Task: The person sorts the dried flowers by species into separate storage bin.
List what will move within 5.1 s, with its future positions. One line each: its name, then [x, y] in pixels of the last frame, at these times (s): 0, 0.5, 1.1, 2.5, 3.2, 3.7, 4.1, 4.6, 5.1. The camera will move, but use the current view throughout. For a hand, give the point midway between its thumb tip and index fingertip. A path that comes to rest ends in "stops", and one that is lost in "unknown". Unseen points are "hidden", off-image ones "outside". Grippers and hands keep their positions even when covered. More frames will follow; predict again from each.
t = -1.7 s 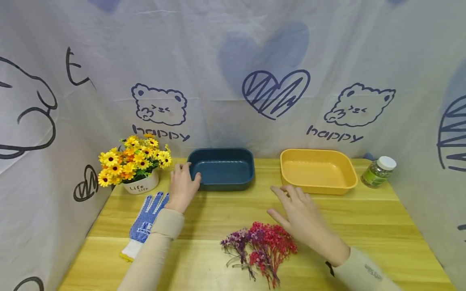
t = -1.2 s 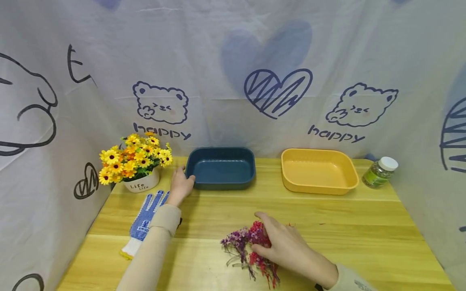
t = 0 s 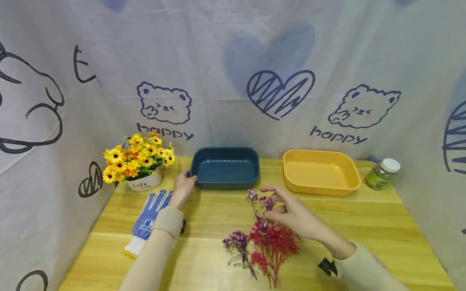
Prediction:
purple dried flower sprig: [260, 206] [247, 164] [231, 160] [215, 168] stops
purple dried flower sprig: [240, 244] [240, 244] [240, 244] [240, 244] [240, 244] [238, 245] [238, 235] [241, 224] [246, 222]
small purple dried flower sprig: [230, 243] [230, 243] [230, 243] [230, 243] [230, 243] [230, 243] [233, 237] [241, 230] [237, 233]
right hand: [258, 198] [246, 163] [231, 157] [223, 154] [233, 216] [230, 239] [233, 227] [240, 212] [245, 210]

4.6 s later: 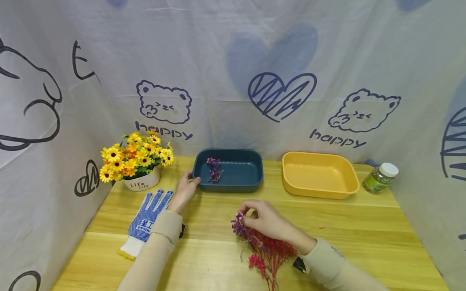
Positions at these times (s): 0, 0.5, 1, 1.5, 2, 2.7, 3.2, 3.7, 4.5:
purple dried flower sprig: [240, 226] [245, 224] [246, 230] [244, 230] [245, 231] [246, 211] [247, 179] [246, 161] [239, 159]
small purple dried flower sprig: [240, 232] [235, 235] [247, 239] [241, 239] stops
right hand: [239, 214] [244, 211] [246, 216] [246, 218] [236, 219] [244, 198] [245, 167] [245, 153] [233, 154]

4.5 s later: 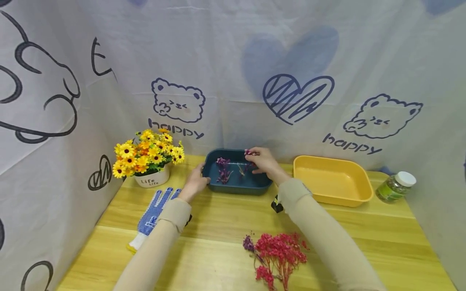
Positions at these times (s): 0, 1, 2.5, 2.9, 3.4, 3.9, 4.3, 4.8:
purple dried flower sprig: [249, 160] [246, 168] stops
small purple dried flower sprig: [249, 244] [249, 244] [249, 244] [247, 243] [245, 243] [245, 238] [252, 216] [265, 179]
right hand: [243, 155] [240, 152] [238, 238] [242, 241] [242, 239] [237, 232] [242, 213] [255, 177]

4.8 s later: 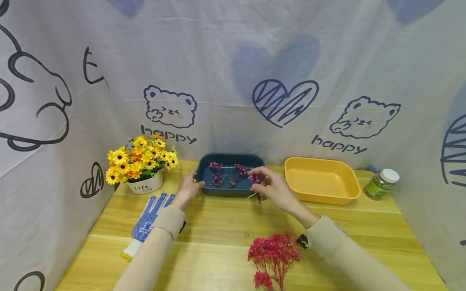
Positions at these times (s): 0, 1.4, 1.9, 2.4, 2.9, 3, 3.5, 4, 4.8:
small purple dried flower sprig: [256, 180] [256, 169] [254, 174] stops
red two-cluster dried flower sprig: [260, 264] [260, 264] [260, 264] [260, 264] [260, 264] [260, 264] [260, 264] [265, 263] [260, 244]
left hand: [201, 172] [200, 172] [201, 172] [205, 162] [229, 183] [237, 191] [261, 236] [264, 247] [260, 227]
right hand: [247, 178] [251, 166] [259, 161] [304, 152] [336, 166] [338, 168] [345, 177] stops

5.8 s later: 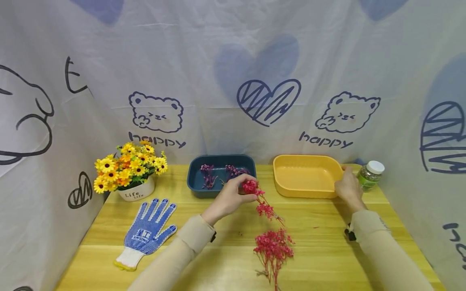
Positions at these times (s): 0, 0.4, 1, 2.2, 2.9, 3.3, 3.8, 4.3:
red two-cluster dried flower sprig: [259, 200] [267, 177] [282, 169] [292, 175] stops
left hand: [256, 187] [262, 169] [279, 159] [278, 161] [274, 178] [276, 204] [268, 235] [268, 243]

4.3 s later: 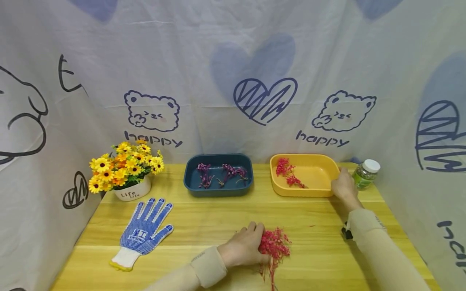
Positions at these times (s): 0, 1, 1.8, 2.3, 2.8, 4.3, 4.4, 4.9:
red dried flower sprig: [268, 242] [262, 238] [258, 216] [266, 192] [278, 168] [298, 176] stops
sparse red dried flower sprig: [279, 249] [265, 256] [257, 259] stops
left hand: [265, 242] [261, 229] [257, 213] [266, 189] [276, 166] [286, 163] [285, 162] [273, 163]

